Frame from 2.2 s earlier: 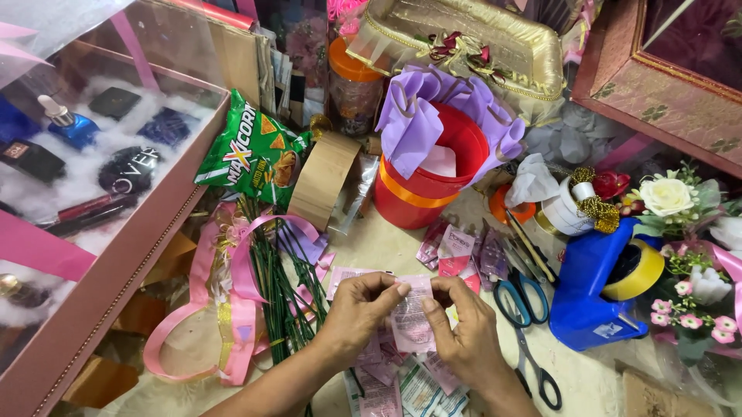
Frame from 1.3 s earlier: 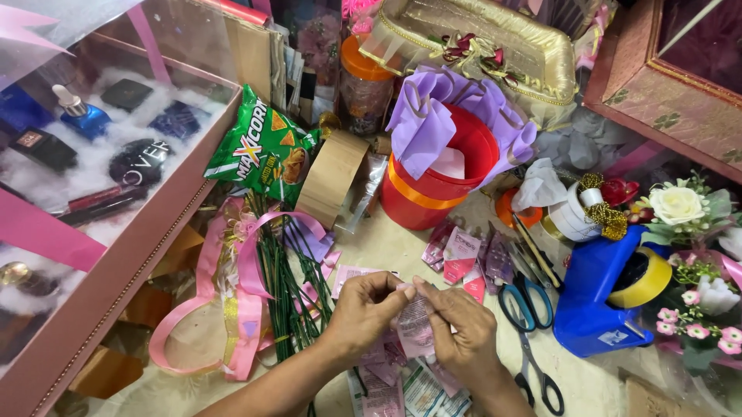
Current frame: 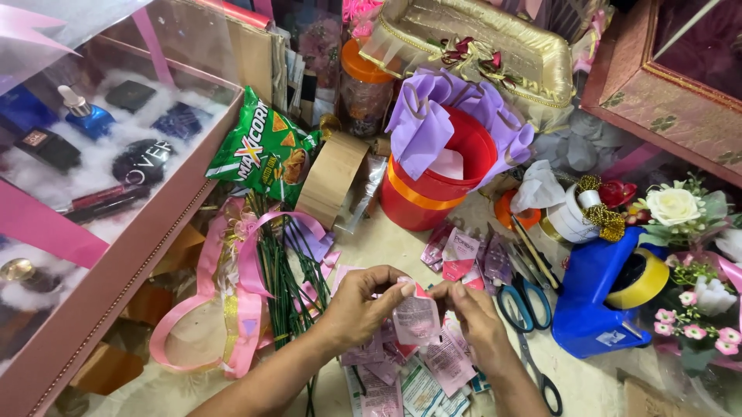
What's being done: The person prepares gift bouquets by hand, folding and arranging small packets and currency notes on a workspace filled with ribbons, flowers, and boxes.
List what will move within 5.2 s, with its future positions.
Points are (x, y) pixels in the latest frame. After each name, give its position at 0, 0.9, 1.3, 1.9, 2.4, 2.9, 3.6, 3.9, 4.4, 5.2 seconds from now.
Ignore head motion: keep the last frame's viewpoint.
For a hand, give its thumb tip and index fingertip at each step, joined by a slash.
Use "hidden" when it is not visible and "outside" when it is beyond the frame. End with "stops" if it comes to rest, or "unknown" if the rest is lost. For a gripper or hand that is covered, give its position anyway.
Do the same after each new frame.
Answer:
pink Pond's sachet: (415, 316) (408, 324) (407, 327) (407, 322) (401, 323) (407, 314) (408, 319) (411, 325) (413, 329) (410, 321)
left hand: (410, 286)/(414, 295) (413, 288)/(415, 301) (414, 290)/(412, 306) (412, 285)/(409, 299) (415, 291)/(410, 299) (400, 273)/(423, 292) (414, 294)/(418, 296) (418, 299)/(418, 303) (419, 303)/(419, 305) (415, 297)/(414, 301)
right hand: (455, 285)/(425, 304) (421, 299)/(427, 320) (425, 299)/(434, 323) (432, 294)/(429, 323) (416, 307)/(424, 324) (425, 297)/(426, 312) (425, 301)/(423, 308) (429, 293)/(428, 309) (432, 295)/(430, 312) (430, 303)/(421, 287)

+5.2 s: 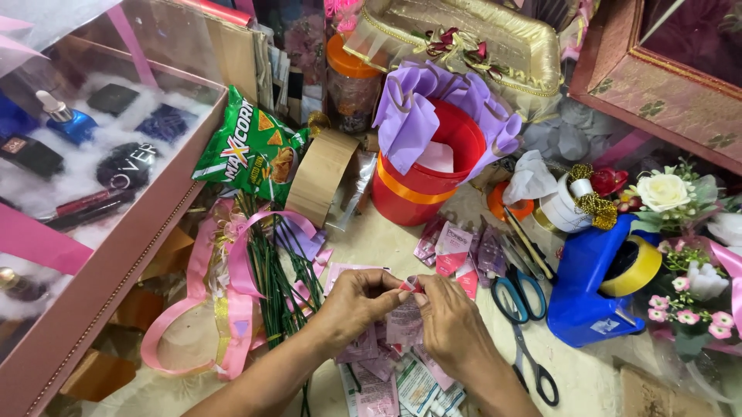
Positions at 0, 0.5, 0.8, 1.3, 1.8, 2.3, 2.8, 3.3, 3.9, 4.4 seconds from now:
left hand: (408, 293)/(407, 297) (411, 291)/(413, 296) (405, 287)/(407, 292) (409, 287)/(413, 289) (406, 293)/(405, 296) (402, 286)/(406, 293) (398, 283)/(401, 279) (397, 280)/(400, 285) (406, 289)/(405, 297) (412, 289)/(417, 293)
right hand: (424, 299)/(415, 283) (420, 295)/(410, 283) (423, 292)/(410, 272) (427, 295)/(417, 263) (426, 294)/(407, 266) (423, 295)/(409, 266) (417, 292)/(404, 263) (424, 289)/(419, 304) (410, 297)/(413, 310) (423, 285)/(424, 301)

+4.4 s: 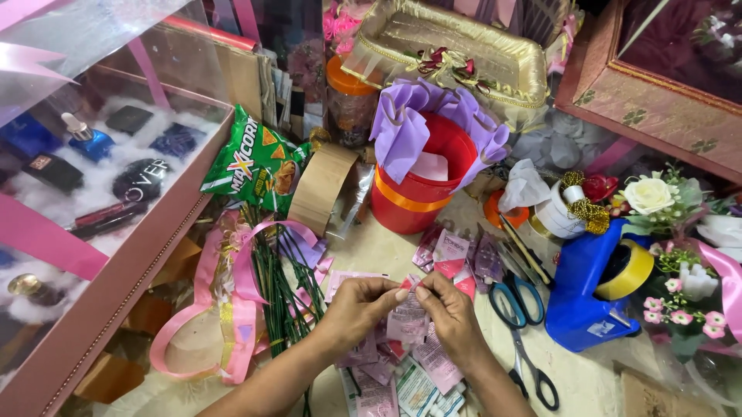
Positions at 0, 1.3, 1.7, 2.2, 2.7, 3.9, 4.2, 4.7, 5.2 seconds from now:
pink Pond's sachet: (406, 314) (395, 313) (403, 333) (409, 335) (407, 330) stops
left hand: (409, 293)/(414, 297) (401, 289)/(403, 289) (417, 313)/(413, 314) (420, 320)/(417, 321) (412, 312)/(411, 313) stops
right hand: (419, 290)/(421, 306) (412, 298)/(413, 315) (417, 314)/(435, 330) (612, 305)/(612, 302) (622, 294)/(604, 310) (615, 323)/(605, 335) (607, 323)/(594, 339) (608, 324)/(593, 341) (604, 328)/(594, 345)

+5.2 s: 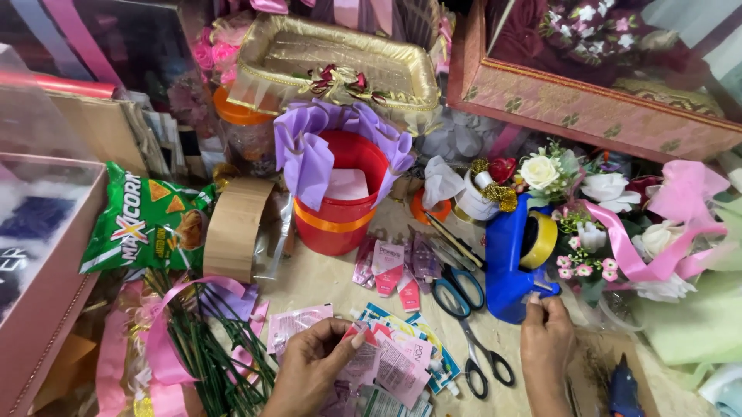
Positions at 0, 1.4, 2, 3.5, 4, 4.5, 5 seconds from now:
pink Pond's sachet: (359, 356) (348, 352) (346, 352) (334, 353) (328, 360) (334, 351) (334, 355)
left hand: (362, 335)/(361, 338) (347, 349)/(358, 336) (347, 346)/(355, 338) (338, 331)/(341, 324) (331, 322)/(332, 315) (330, 323)/(334, 313) (344, 324)/(345, 314)
right hand: (535, 298)/(530, 315) (379, 329)/(410, 354) (372, 332)/(401, 350) (361, 334)/(352, 335) (377, 302)/(358, 331) (357, 326)/(357, 342) (350, 322)/(351, 334)

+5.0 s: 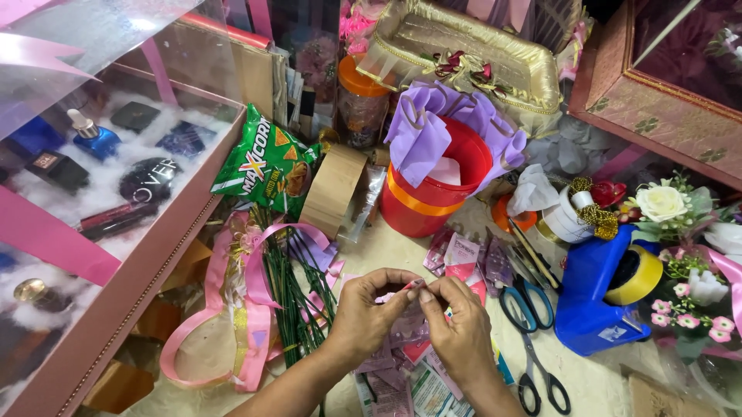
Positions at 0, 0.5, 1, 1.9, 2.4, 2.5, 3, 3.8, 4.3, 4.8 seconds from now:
pink Pond's sachet: (409, 315) (404, 317) (406, 312) (416, 320) (422, 330) (421, 330) (427, 324) (493, 251) stops
pink Pond's sachet: (444, 371) (444, 371) (444, 371) (444, 371) (444, 371) (444, 371) (444, 371) (444, 371) (462, 344) (523, 372)
left hand: (420, 292)/(421, 283) (417, 288)/(417, 284) (414, 277)/(412, 277) (429, 302)/(427, 291) (438, 312)/(427, 295) (436, 308)/(425, 290) (432, 306)/(429, 309) (420, 278)/(428, 268) unknown
right hand: (425, 293)/(421, 304) (415, 296)/(425, 306) (420, 290)/(423, 314) (438, 291)/(433, 299) (434, 291)/(440, 310) (437, 288)/(438, 303) (449, 288)/(453, 307) (493, 315)/(486, 292) (454, 361)/(466, 330) (528, 377)/(513, 369)

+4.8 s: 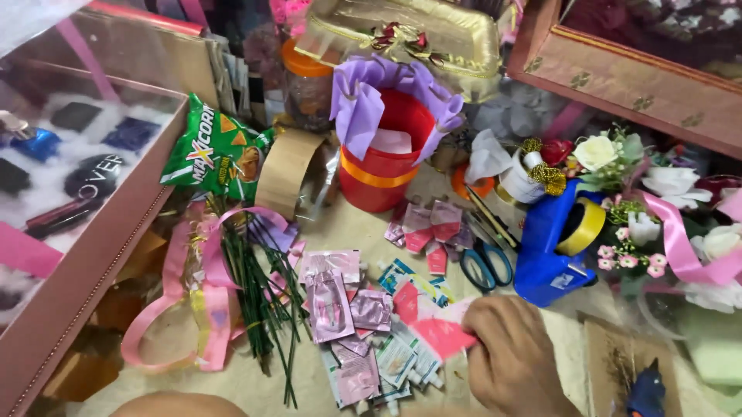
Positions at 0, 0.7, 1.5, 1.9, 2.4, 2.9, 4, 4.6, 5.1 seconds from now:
pink Pond's sachet: (446, 329) (443, 340) (426, 346) (424, 317) (422, 316) (425, 332) (426, 308) (399, 309) (379, 316)
right hand: (477, 338)/(462, 331) (470, 365)/(466, 336) (438, 343)/(438, 352) (448, 338)/(431, 334) (447, 345)/(438, 339) (458, 344)/(445, 346) (457, 324)/(454, 340) (431, 288)/(423, 287) (410, 289)/(408, 301)

